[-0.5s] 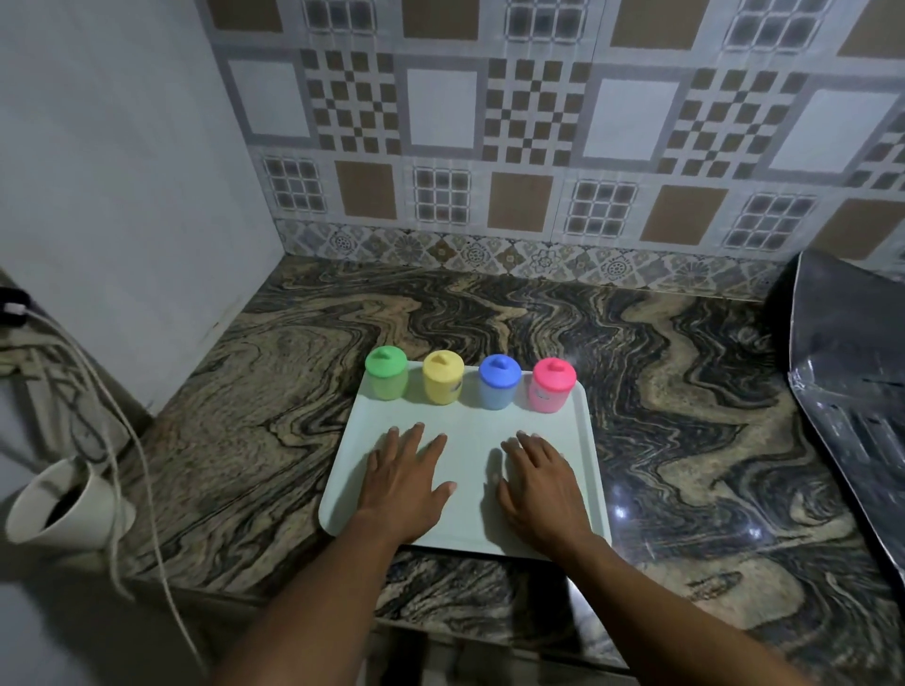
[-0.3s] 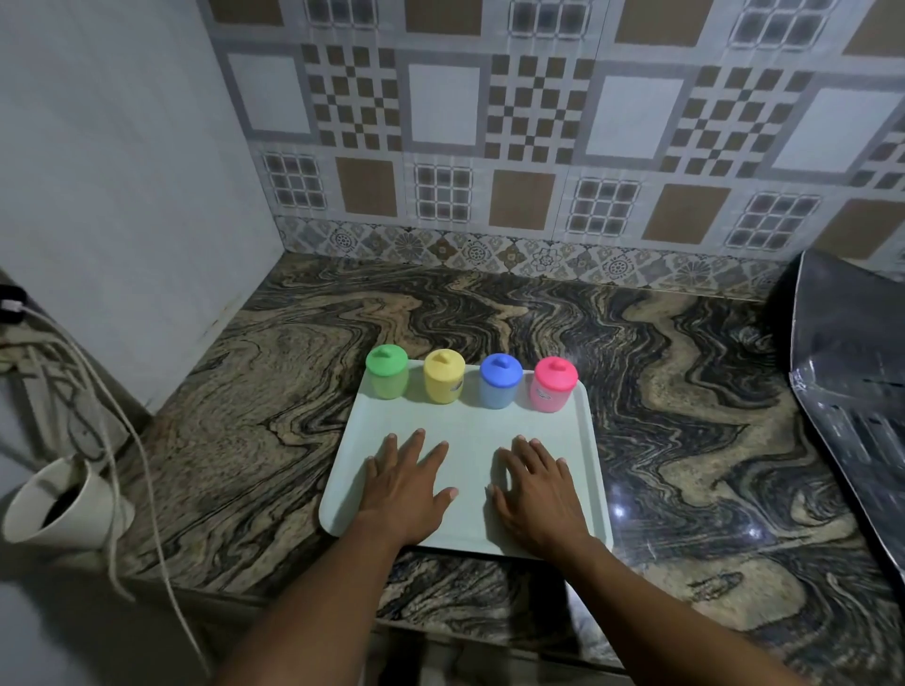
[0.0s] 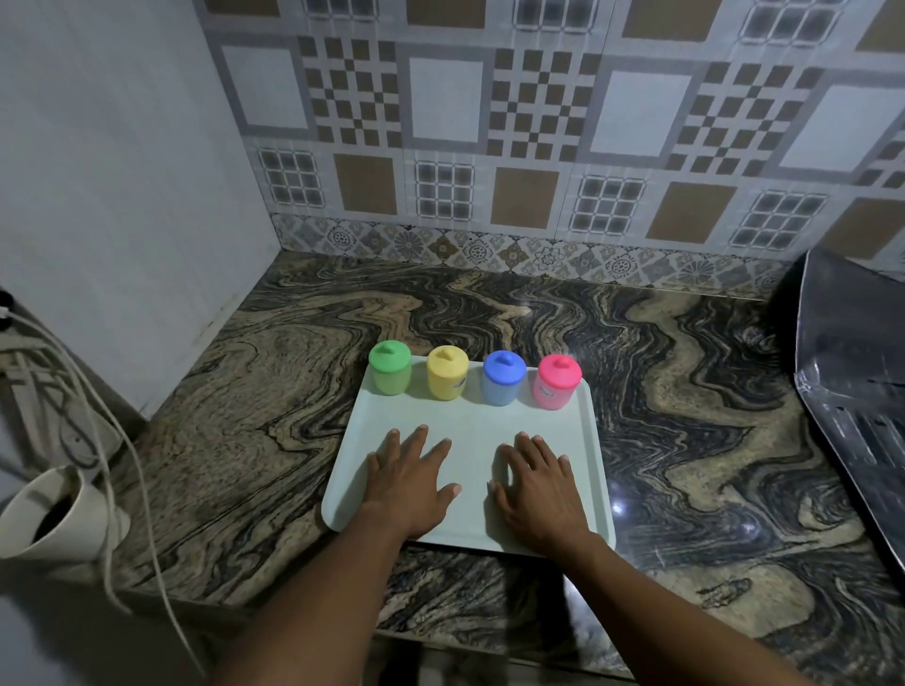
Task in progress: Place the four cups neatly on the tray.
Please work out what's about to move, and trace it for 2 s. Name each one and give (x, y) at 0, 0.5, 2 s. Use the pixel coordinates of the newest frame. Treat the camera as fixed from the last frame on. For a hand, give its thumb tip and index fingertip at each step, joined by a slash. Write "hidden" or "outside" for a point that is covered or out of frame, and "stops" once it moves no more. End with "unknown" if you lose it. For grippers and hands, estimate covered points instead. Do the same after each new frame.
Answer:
pale green tray: (470, 455) (464, 420) (468, 320)
green lidded cup: (390, 366) (393, 338) (408, 257)
yellow lidded cup: (447, 372) (446, 345) (450, 264)
blue lidded cup: (503, 378) (498, 352) (492, 271)
pink lidded cup: (556, 380) (547, 356) (531, 273)
left hand: (456, 480)/(446, 434) (450, 447)/(443, 402) (453, 349)/(452, 313)
right hand: (495, 481)/(506, 445) (487, 446)/(498, 416) (489, 341)/(497, 318)

